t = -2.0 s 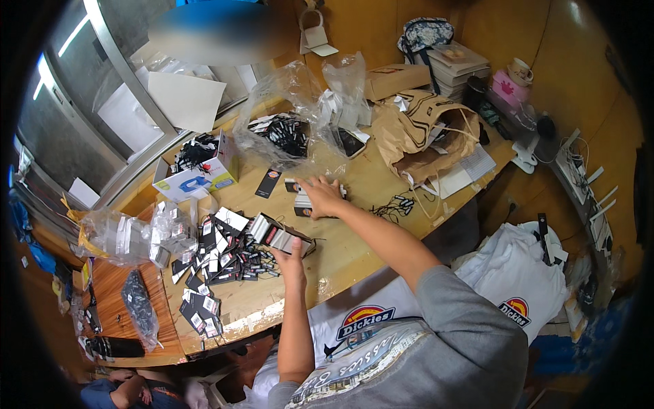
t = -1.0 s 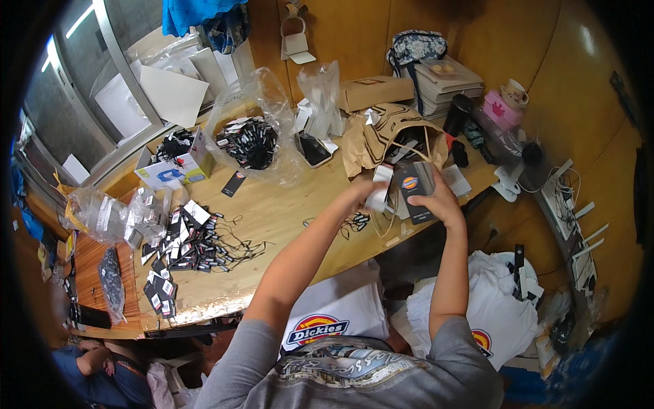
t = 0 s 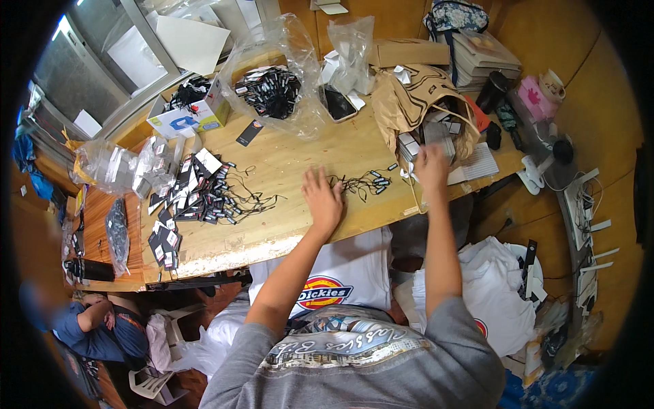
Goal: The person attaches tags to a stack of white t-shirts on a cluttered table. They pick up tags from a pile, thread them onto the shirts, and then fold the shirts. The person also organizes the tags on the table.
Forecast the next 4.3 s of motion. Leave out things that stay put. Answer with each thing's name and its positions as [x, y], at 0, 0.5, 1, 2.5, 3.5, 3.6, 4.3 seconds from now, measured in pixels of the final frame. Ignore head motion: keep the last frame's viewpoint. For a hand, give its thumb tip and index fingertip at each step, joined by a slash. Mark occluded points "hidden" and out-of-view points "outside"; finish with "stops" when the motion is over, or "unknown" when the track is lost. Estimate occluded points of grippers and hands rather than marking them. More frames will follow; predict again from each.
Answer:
bunch of black tag strings: [363, 184] [342, 185] [325, 200] [176, 185] [121, 256] [119, 254] hidden
left hand: [341, 185]/[321, 168] [330, 181]/[320, 166] [300, 209]/[290, 195] [124, 244]/[120, 240] [127, 262]/[120, 252] [126, 262]/[120, 252] [196, 232]/[179, 214]
right hand: [415, 155]/[421, 149] [342, 181]/[356, 160] [321, 203]/[325, 186] [164, 159]/[171, 170] [130, 258]/[131, 257] [128, 260]/[129, 258] [211, 176]/[215, 160]

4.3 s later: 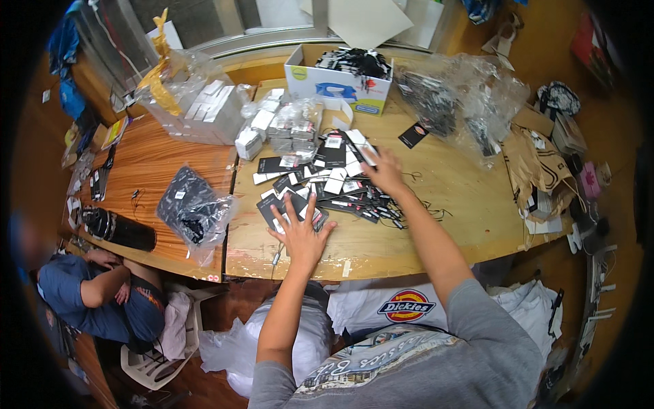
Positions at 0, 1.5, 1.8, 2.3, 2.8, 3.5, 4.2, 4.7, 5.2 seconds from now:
pile of strung hang tags: [332, 186] [301, 186] stops
stack of white Dickies t-shirts: [393, 305] [393, 305] [393, 305] [393, 305] [400, 293] [398, 288] [402, 287] [411, 296] [454, 385]
white Dickies t-shirt: hidden hidden hidden hidden [398, 293] [397, 288] [401, 286] [411, 296] [451, 384]
left hand: [333, 226]/[313, 198] [377, 222]/[379, 201] [351, 267]/[335, 259] [312, 299]/[302, 298] [338, 313]/[309, 316] [353, 308]/[347, 317] [356, 303]/[357, 306] [352, 307]/[356, 307] [368, 384]/[369, 355]
right hand: [360, 166]/[364, 149] [417, 226]/[418, 195] [445, 225]/[464, 205] [343, 337]/[329, 308] [446, 320]/[454, 317] [426, 315]/[416, 319] [442, 312]/[433, 310] [455, 325]/[455, 315] [523, 358]/[529, 340]

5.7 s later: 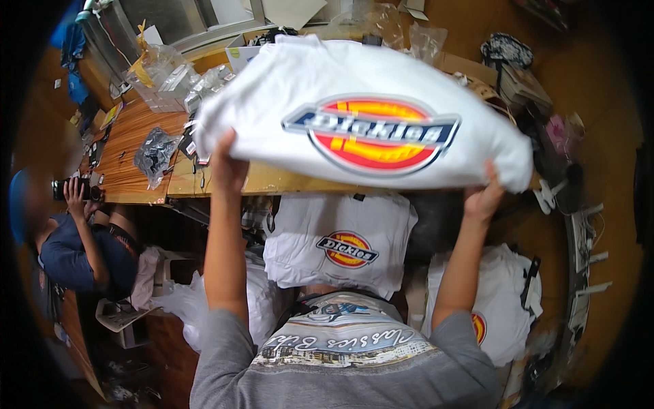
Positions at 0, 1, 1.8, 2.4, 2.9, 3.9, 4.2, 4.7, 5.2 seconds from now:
stack of white Dickies t-shirts: [366, 118] [354, 162] [354, 175] stops
white Dickies t-shirt: [366, 118] [355, 164] [354, 175] stops
black and white hang tag with string: hidden hidden [229, 101] [248, 87] [395, 135] [369, 150] stops
left hand: [232, 135]/[234, 118] [302, 138]/[299, 125] [229, 84]/[224, 78] [242, 128]/[238, 111] [225, 155]/[243, 131] [350, 126]/[348, 122] [349, 126]/[347, 121] [342, 129]/[342, 116] [344, 130]/[344, 118]
right hand: [487, 165]/[493, 151] [400, 134]/[408, 118] [230, 93]/[226, 90] [285, 46]/[279, 45] [400, 65]/[390, 59] [364, 123]/[367, 124] [355, 127]/[357, 126] [353, 131]/[356, 129] [347, 133]/[351, 130]

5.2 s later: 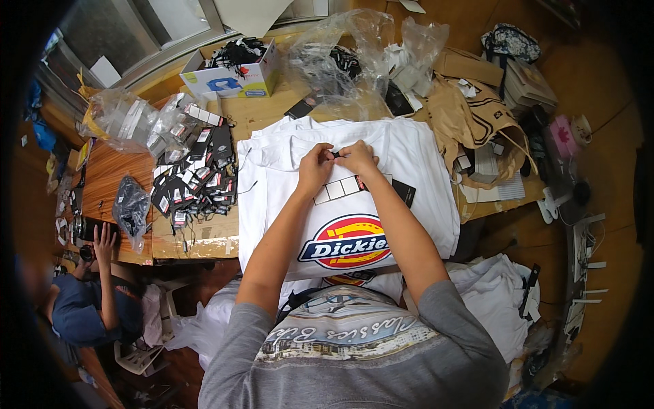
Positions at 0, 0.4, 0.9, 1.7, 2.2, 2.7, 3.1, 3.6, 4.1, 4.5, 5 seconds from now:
white Dickies t-shirt: [347, 202] [347, 202] [347, 202] [347, 202] [347, 202] [347, 202] [347, 202] [347, 202] [346, 200] [342, 198] [345, 218]
left hand: [332, 162]/[330, 147] [330, 159]/[326, 158] [328, 154]/[327, 156] [338, 161]/[343, 157] [341, 168]/[338, 159] [343, 169]/[336, 166] [341, 171]/[333, 168] [340, 167]/[338, 159] [264, 146]/[263, 139] [240, 151]/[234, 149] [232, 232]/[243, 225]
right hand: [335, 162]/[340, 157] [338, 155]/[343, 152] [341, 153]/[344, 149] [360, 167]/[355, 165] [357, 169]/[354, 166] [354, 169]/[352, 167] [348, 171]/[346, 168] [349, 169]/[348, 165] [419, 129]/[420, 124] [425, 128]/[430, 123] [459, 219]/[452, 216]

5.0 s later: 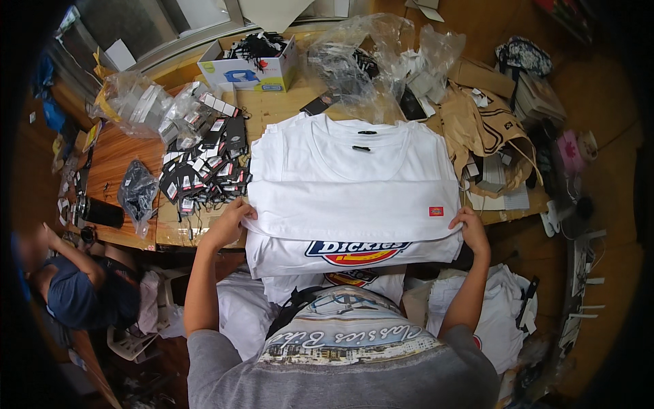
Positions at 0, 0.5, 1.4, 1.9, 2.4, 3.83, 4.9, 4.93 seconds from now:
black and white hang tag with string: hidden hidden [230, 151] [220, 138] [299, 219] [376, 220] stops
left hand: [239, 223]/[251, 217] [332, 166]/[347, 145] [235, 158]/[234, 157] [204, 107]/[208, 107] [321, 160]/[322, 160] [352, 156]/[346, 153] stops
right hand: [464, 225]/[457, 221] [380, 167]/[364, 157] [294, 165]/[285, 166] [231, 130]/[231, 112] [369, 161]/[371, 163] [377, 147]/[378, 145] [364, 156]/[367, 154] [363, 157]/[366, 154]

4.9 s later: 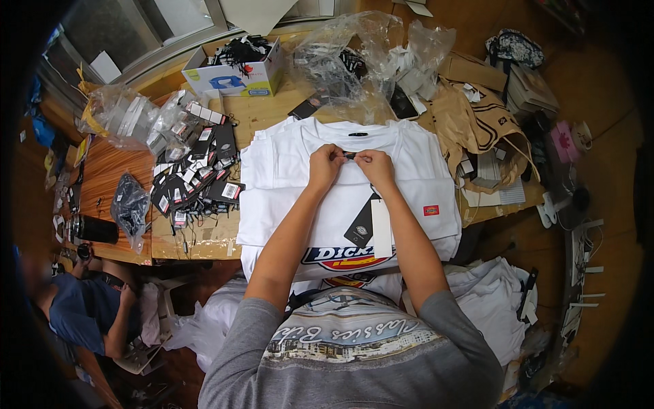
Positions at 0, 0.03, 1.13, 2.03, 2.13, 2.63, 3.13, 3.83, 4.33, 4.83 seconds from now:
left hand: [342, 159]/[339, 154] [341, 159]/[339, 154] [326, 159]/[325, 157] [320, 159]/[317, 163] [321, 159]/[319, 161] [328, 160]/[331, 159] [326, 162]/[326, 161] [332, 159]/[333, 160] [340, 161]/[337, 148] [321, 179]/[322, 174]
right hand: [356, 159]/[358, 156] [355, 160]/[358, 157] [353, 158]/[352, 163] [365, 175]/[369, 176] [366, 174]/[370, 173] [364, 171]/[371, 161] [353, 164]/[354, 162] [349, 162]/[349, 158] [348, 161]/[349, 158] [362, 173]/[366, 172]

